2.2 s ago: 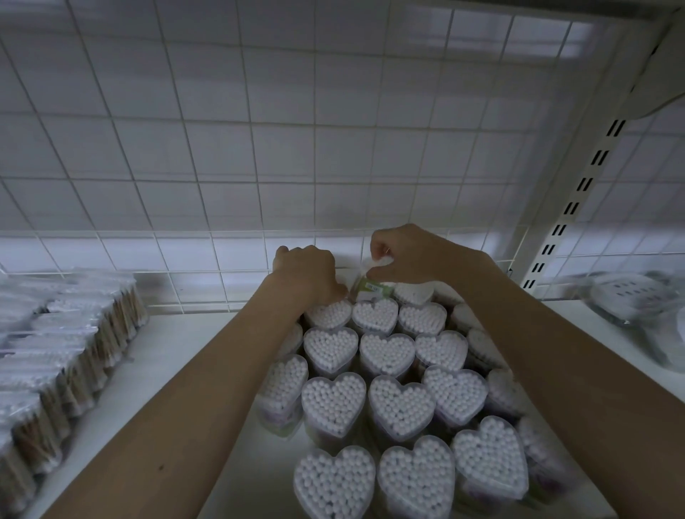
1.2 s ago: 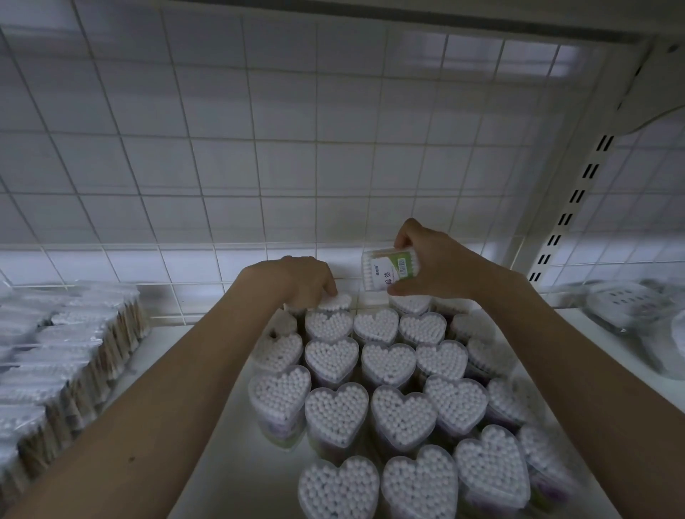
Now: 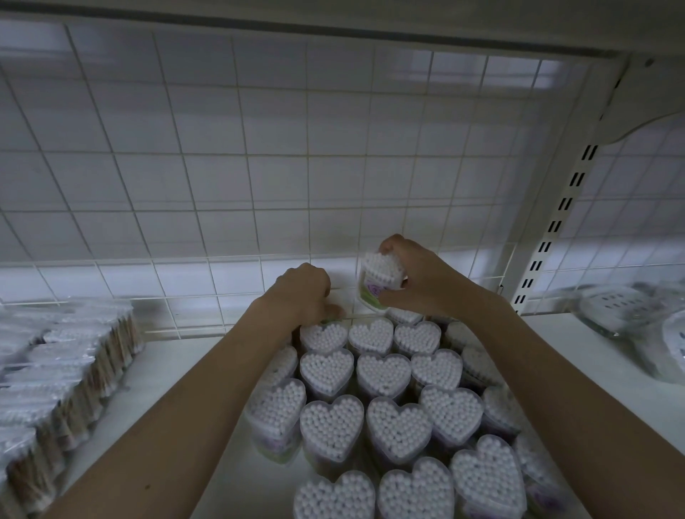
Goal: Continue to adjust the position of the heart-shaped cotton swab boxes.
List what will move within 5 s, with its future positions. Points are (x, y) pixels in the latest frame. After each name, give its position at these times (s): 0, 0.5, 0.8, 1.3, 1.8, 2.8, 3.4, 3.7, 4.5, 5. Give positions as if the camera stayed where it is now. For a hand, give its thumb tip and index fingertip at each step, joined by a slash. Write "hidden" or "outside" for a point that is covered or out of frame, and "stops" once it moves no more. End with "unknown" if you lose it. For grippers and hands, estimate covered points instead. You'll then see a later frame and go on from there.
heart-shaped cotton swab box: (381, 279) (396, 275) (385, 273) (360, 301) (362, 305) (366, 309) (364, 309) (359, 308) (323, 309) (323, 309)
heart-shaped cotton swab box: (335, 303) (337, 298) (327, 280) (303, 271) (322, 274) (331, 306) (330, 307) (281, 310) stops
left hand: (343, 309)/(320, 299) (341, 305)/(336, 277) (323, 255)/(339, 225) (306, 292)/(294, 238) (333, 292)/(315, 258) (325, 308)/(317, 317) (315, 312)/(329, 301) (288, 297)/(308, 291) (251, 334)/(271, 327) (229, 352)/(250, 336)
right hand: (374, 295)/(375, 252) (390, 290)/(393, 249) (378, 286)/(380, 244) (353, 317)/(354, 283) (357, 318)/(358, 295) (368, 304)/(362, 296) (363, 304)/(353, 294) (350, 306)/(344, 295) (353, 311)/(323, 302) (342, 316)/(320, 305)

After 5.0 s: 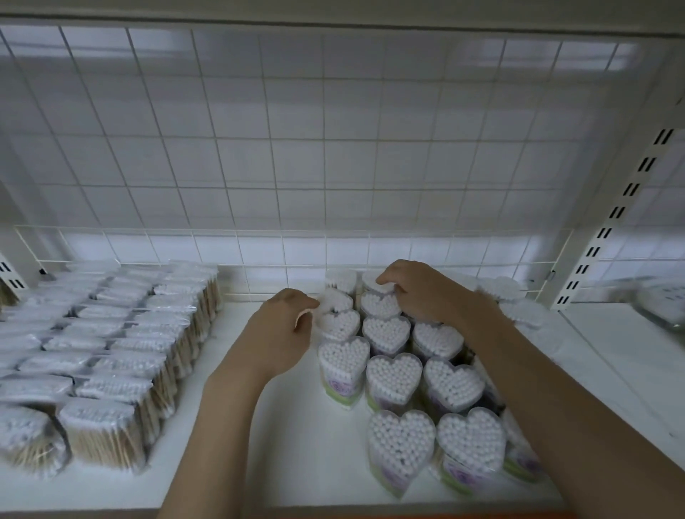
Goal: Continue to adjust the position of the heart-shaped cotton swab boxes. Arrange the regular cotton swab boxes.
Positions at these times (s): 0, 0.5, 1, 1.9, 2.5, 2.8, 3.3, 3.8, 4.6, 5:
left hand: (304, 310)/(320, 299) (302, 343)/(315, 321) (321, 335)/(331, 315) (428, 390)/(440, 374) (521, 489)/(473, 417) (493, 464)/(483, 428) (455, 419)/(472, 386) (478, 415)/(469, 386) (365, 378)/(384, 354) (289, 365)/(311, 347)
right hand: (399, 288)/(377, 277) (390, 298)/(373, 300) (406, 297)/(387, 285) (521, 460)/(517, 416) (533, 462)/(522, 410) (526, 463)/(519, 406) (535, 434)/(507, 386) (520, 416)/(509, 393) (453, 395)/(446, 376) (358, 425)/(362, 386)

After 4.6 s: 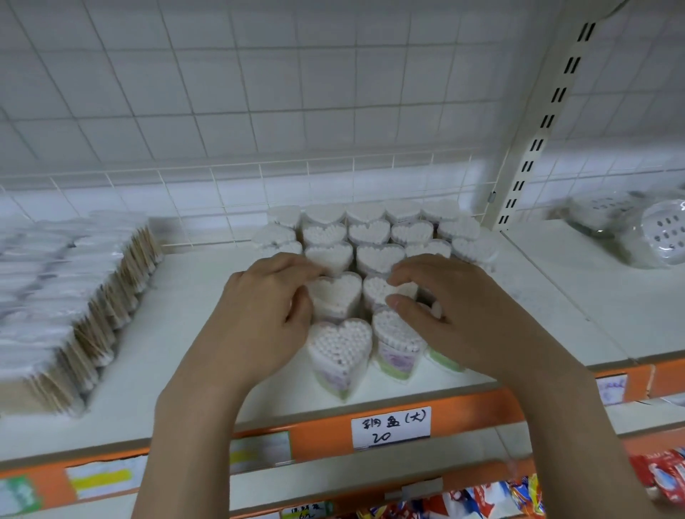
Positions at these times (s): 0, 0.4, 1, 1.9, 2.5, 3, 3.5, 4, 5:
heart-shaped cotton swab box: (339, 355) (339, 355) (349, 353) (352, 348) stops
left hand: (301, 290)/(325, 271) (226, 291)/(249, 274) (255, 300)/(276, 284) (291, 313)/(281, 274) (237, 269)/(243, 261) (242, 259)/(253, 256) (222, 256)/(229, 253) (253, 244)/(257, 250) (300, 230)/(268, 230)
right hand: (387, 295)/(385, 283) (296, 333)/(301, 301) (321, 357)/(301, 317) (297, 234)/(287, 234) (275, 255)/(283, 243) (283, 213)/(285, 222) (262, 242)/(256, 226) (249, 220)/(279, 211) (300, 202)/(292, 195)

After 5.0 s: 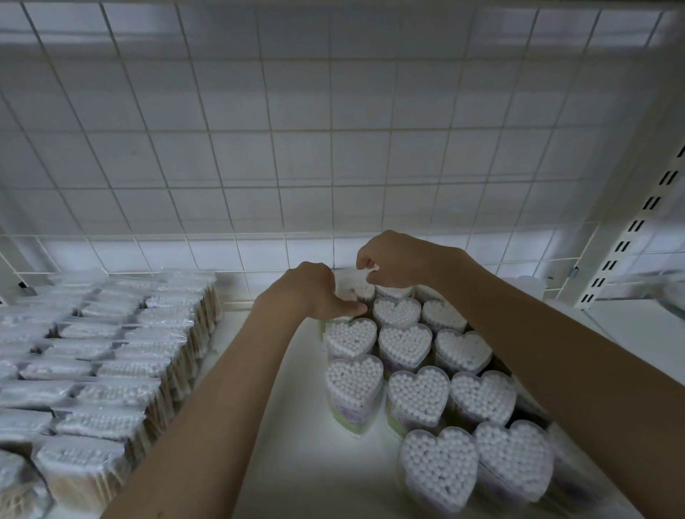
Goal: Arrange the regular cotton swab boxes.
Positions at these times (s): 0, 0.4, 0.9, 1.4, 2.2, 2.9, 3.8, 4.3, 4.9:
heart-shaped cotton swab box: (355, 282) (351, 294) (336, 304) (333, 298) (336, 262) (347, 256) (345, 296) (361, 291) (347, 289)
heart-shaped cotton swab box: (337, 310) (298, 301) (271, 287) (254, 265) (244, 259) (296, 282) (292, 295) (329, 303) (324, 313)
left hand: (368, 305)/(331, 299) (304, 263)/(313, 243) (288, 293)/(260, 263) (271, 270)/(230, 251) (255, 266)/(217, 228) (305, 292)/(286, 255) (306, 304)/(288, 265) (336, 317)/(329, 270) (327, 306)/(318, 285)
right hand: (366, 272)/(356, 262) (368, 298)/(333, 274) (313, 297)/(340, 275) (327, 300)/(334, 274) (352, 280)/(326, 231) (343, 282)/(337, 226) (347, 316)/(342, 268) (383, 270)/(368, 265) (348, 291)/(340, 273)

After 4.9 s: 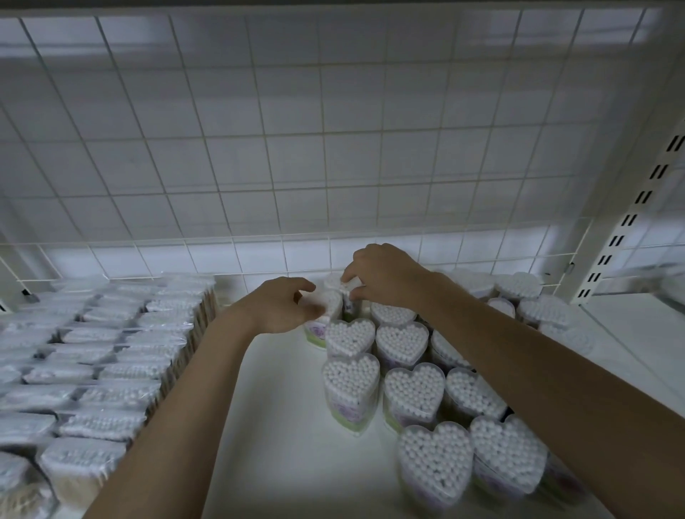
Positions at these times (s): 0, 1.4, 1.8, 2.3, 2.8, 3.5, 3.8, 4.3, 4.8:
heart-shaped cotton swab box: (322, 314) (350, 308) stops
plastic pack of wooden cotton swabs: (21, 487) (21, 487) (21, 487) (21, 487) (21, 487) (21, 487) (21, 487) (20, 483) (7, 493)
plastic pack of wooden cotton swabs: (78, 471) (78, 471) (78, 471) (78, 471) (78, 471) (78, 471) (78, 471) (74, 481) (59, 504)
left hand: (324, 306)/(316, 286) (352, 314)/(335, 302) (346, 304)/(328, 292) (353, 382)/(354, 349) (356, 413)/(353, 364) outside/(22, 430) outside outside outside/(2, 433)
right hand: (345, 291)/(337, 273) (382, 262)/(364, 266) (387, 268)/(372, 272) (382, 311)/(365, 303) (394, 362)/(376, 345) (117, 425)/(115, 402) (48, 456)/(52, 423) (66, 485)/(71, 435) (46, 506)/(44, 452)

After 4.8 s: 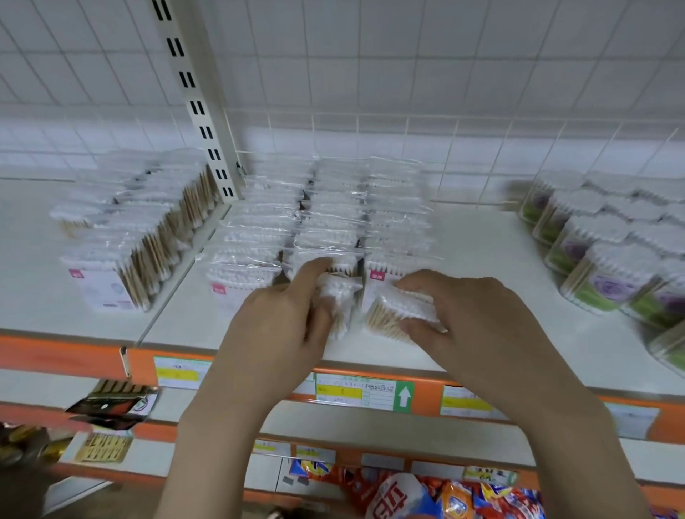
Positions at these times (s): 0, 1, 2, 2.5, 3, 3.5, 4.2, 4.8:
plastic pack of wooden cotton swabs: (334, 304) (320, 322) (323, 300) (321, 293) (328, 294) hidden hidden hidden
plastic pack of wooden cotton swabs: (401, 312) (450, 338) (398, 307) (393, 304) (395, 304) stops
left hand: (330, 298)/(339, 254) (327, 308)/(304, 314) (299, 298)/(310, 262) (303, 280)/(306, 237) (307, 256)/(314, 233) (382, 302)/(379, 278) (384, 304)/(373, 261) (380, 297)/(371, 271)
right hand: (400, 310)/(388, 271) (473, 326)/(487, 315) (418, 302)/(409, 284) (405, 300)/(400, 284) (406, 300)/(399, 276) (433, 286)/(420, 269) (412, 294)/(403, 277) (432, 237)/(420, 220)

